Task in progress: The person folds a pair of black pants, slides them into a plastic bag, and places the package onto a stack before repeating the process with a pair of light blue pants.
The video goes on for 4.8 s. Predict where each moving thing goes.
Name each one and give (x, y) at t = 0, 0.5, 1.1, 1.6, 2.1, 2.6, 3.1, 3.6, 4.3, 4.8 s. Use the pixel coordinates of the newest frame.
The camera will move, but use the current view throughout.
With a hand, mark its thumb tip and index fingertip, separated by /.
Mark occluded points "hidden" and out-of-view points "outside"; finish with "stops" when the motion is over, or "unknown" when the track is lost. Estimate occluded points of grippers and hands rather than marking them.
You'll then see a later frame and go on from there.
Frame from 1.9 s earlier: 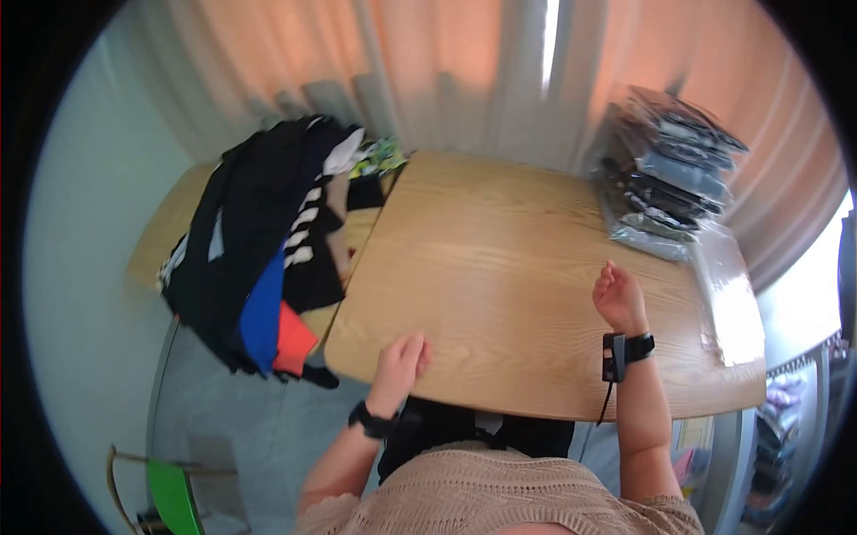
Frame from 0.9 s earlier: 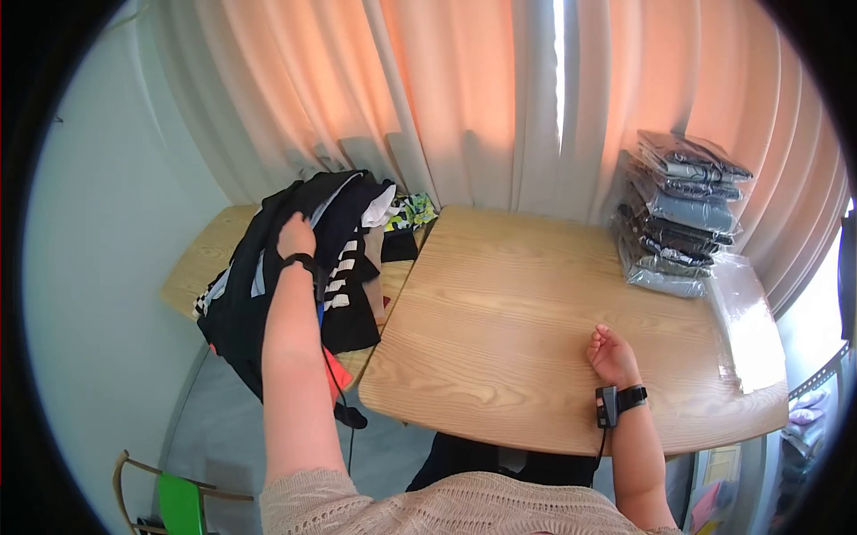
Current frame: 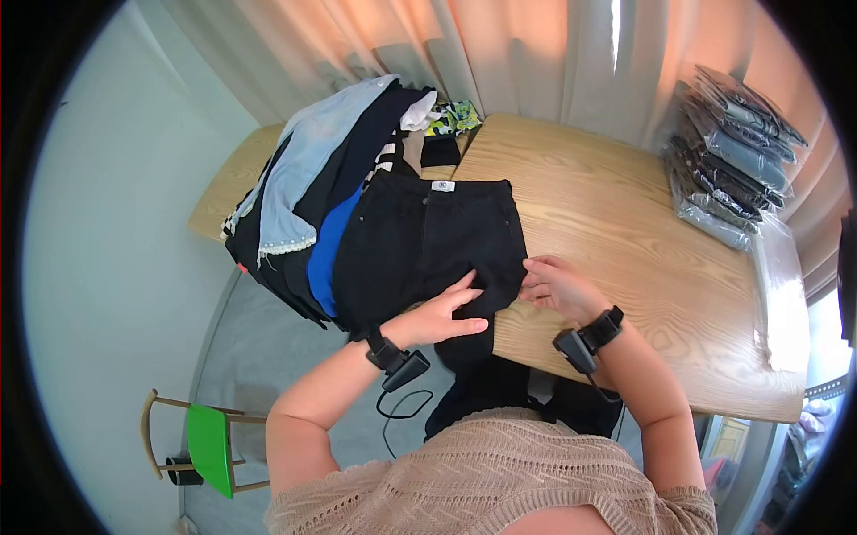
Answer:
black pants: (426, 254) (437, 250) (414, 288) (284, 366) (239, 360) (234, 336) (286, 370) (270, 321) (233, 292) (634, 244)
left hand: (480, 316)/(481, 296) (380, 199)/(359, 186) (325, 239)/(321, 208) (176, 337)/(184, 319) (245, 354)/(239, 339) (302, 340)/(269, 309) (247, 341)/(231, 299) (219, 290)/(209, 245) unknown
right hand: (529, 263)/(525, 268) (515, 271)/(526, 273) (506, 262)/(526, 224) (345, 236)/(334, 232) (264, 315)/(256, 306) (276, 333)/(268, 317) (297, 298)/(287, 291) (377, 309)/(368, 240) (462, 391)/(459, 367) (748, 372)/(753, 359)

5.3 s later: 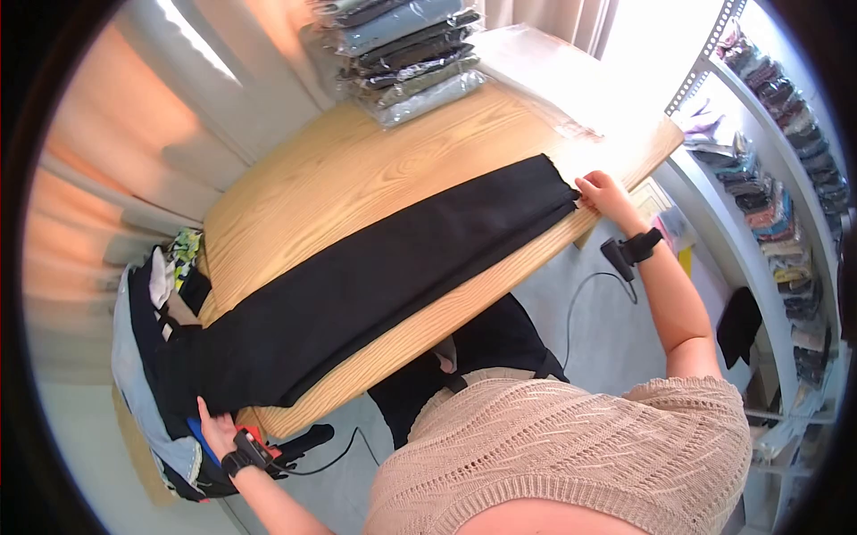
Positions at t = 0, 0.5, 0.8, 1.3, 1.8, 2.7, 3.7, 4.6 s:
black pants: (368, 281) (372, 275) (382, 265) (406, 246) (405, 259) (405, 272) (391, 273) (378, 270)
left hand: (197, 398)/(206, 390) (206, 379)/(212, 369) (244, 378)/(225, 378) (318, 353)/(321, 323) (335, 378)/(338, 352) (345, 396)/(347, 367) (378, 362)/(377, 335) (322, 348)/(317, 335)
right hand: (574, 180)/(580, 190) (564, 134)/(573, 136) (593, 132)/(593, 133) (592, 141)/(594, 143) (590, 147)/(593, 147) (587, 149)/(594, 138) (428, 340)/(403, 317) (431, 272)/(436, 267)

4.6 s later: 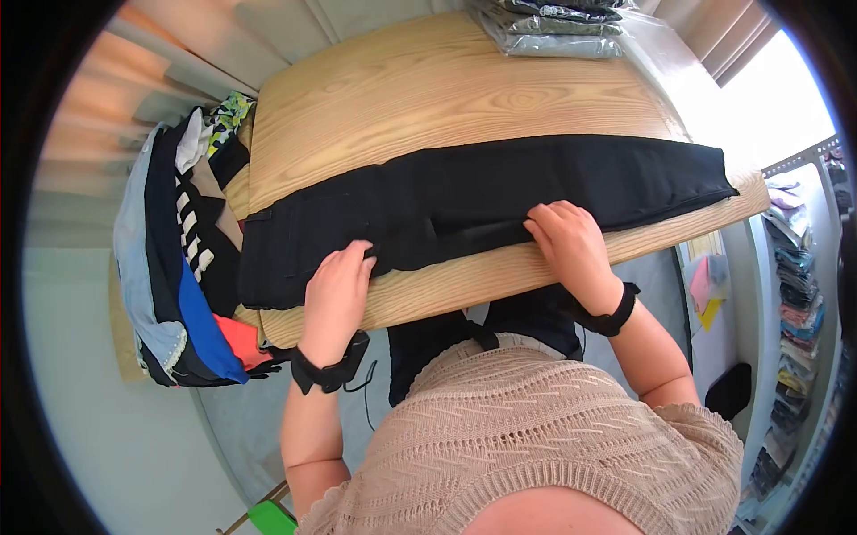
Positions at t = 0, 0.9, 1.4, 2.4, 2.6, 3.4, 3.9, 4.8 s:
black pants: (462, 198) (457, 196) (506, 198) (501, 199) (508, 190) (469, 203) (462, 206) (408, 211)
left hand: (371, 267)/(369, 250) (452, 276)/(443, 226) (450, 284)/(444, 230) unknown
right hand: (528, 226)/(536, 222) (586, 206)/(599, 207) (712, 196)/(723, 199) (693, 182)/(684, 170) (681, 181)/(679, 163) (597, 199)/(593, 160) (671, 184)/(666, 173) (544, 185)/(559, 148)

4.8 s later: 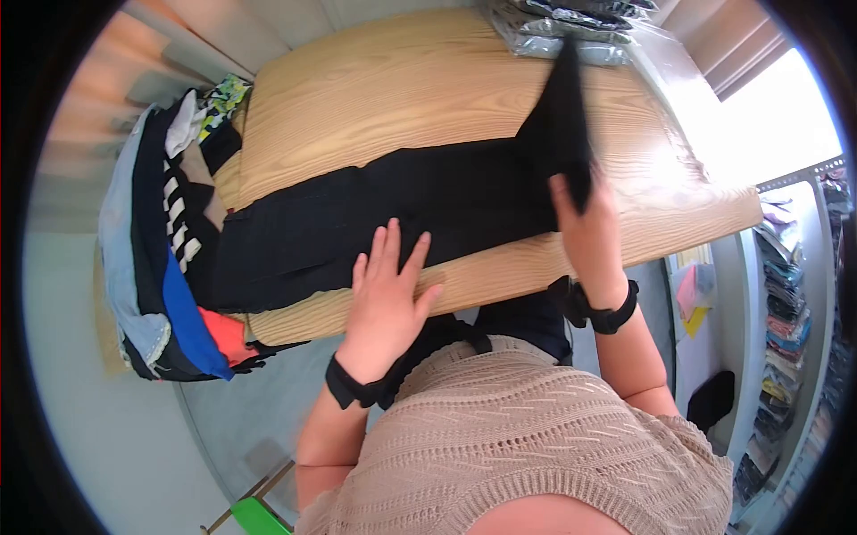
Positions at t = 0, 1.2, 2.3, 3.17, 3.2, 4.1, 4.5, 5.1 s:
black pants: (408, 207) (360, 222) (457, 198) (484, 187) stops
clear plastic bag: hidden hidden hidden hidden hidden (704, 109) (690, 115) (462, 202)
left hand: (433, 287)/(421, 238) (217, 275)/(221, 261) (421, 291)/(451, 224) (431, 285)/(448, 229) (431, 285)/(448, 230) (441, 286)/(450, 229) (459, 279)/(451, 213) (368, 218)/(374, 183)
right hand: (552, 189)/(569, 153) (427, 275)/(397, 229) (533, 252)/(507, 208) (650, 143)/(657, 116) (662, 139)/(670, 118) (722, 130)/(717, 134) (667, 180)/(662, 167) (582, 239)/(574, 220)

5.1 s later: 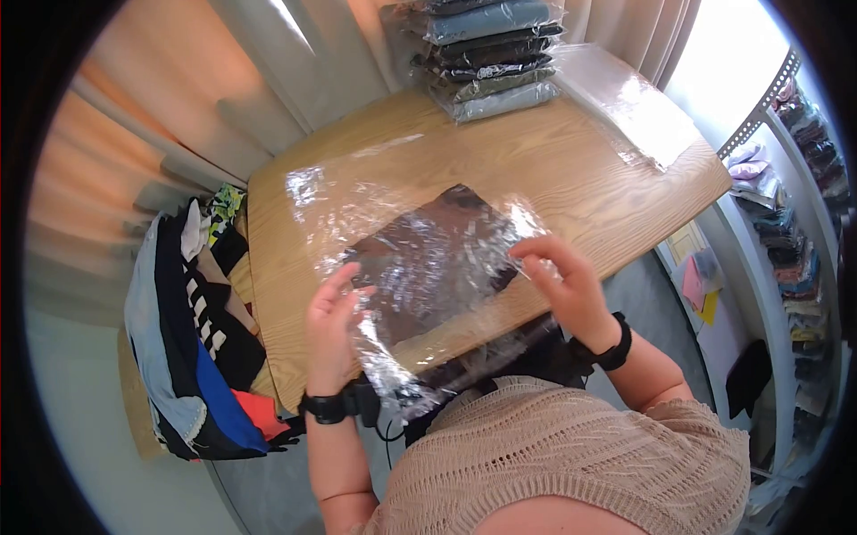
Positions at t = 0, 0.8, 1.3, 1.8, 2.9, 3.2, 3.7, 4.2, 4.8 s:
black pants: (431, 257) (431, 257) (435, 241) (547, 220) (460, 330) (456, 336) (449, 337) (445, 333) (422, 282)
clear plastic bag: (422, 267) (411, 253) (374, 246) (372, 247) (363, 229) (366, 231) (352, 233) (350, 232) (362, 247)
left hand: (357, 294)/(357, 266) (377, 310)/(368, 279) (328, 334)/(317, 299) (331, 312)/(319, 283) (372, 324)/(364, 289) (361, 326)/(361, 286) (356, 309)/(366, 276) (355, 314)/(367, 268) (373, 351)/(392, 307)
right hand: (521, 270)/(513, 257) (518, 270)/(502, 267) (481, 231)/(476, 246) (597, 202)/(568, 198) (501, 273)/(470, 291) (489, 277)/(461, 297) (481, 276)/(455, 298) (473, 271)/(450, 291) (453, 232)/(438, 253)

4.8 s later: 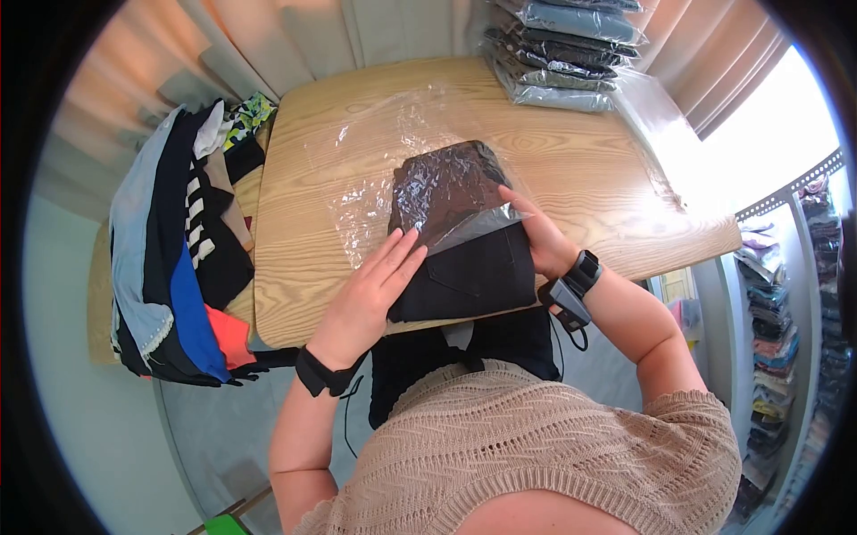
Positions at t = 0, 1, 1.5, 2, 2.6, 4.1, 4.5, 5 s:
black pants: (458, 234) (438, 188) (390, 162) (378, 144) (411, 209) (411, 209) (411, 209) (416, 231)
clear plastic bag: (408, 181) (434, 196) (417, 208) (407, 200) (405, 215) (430, 272) (433, 256) (422, 228)
left hand: (384, 293)/(423, 250) (408, 299)/(400, 311) (401, 316)/(385, 333) (376, 324)/(363, 339) (322, 286)/(341, 307) (346, 314)/(356, 296) (319, 274)/(340, 290) (322, 268)/(334, 296)
right hand: (497, 197)/(477, 212) (469, 218)/(464, 192) (415, 166)/(397, 160) (391, 152)/(375, 149) (532, 197)/(522, 198) (524, 253)/(501, 238) (522, 227)/(515, 236) (525, 219)/(523, 248)

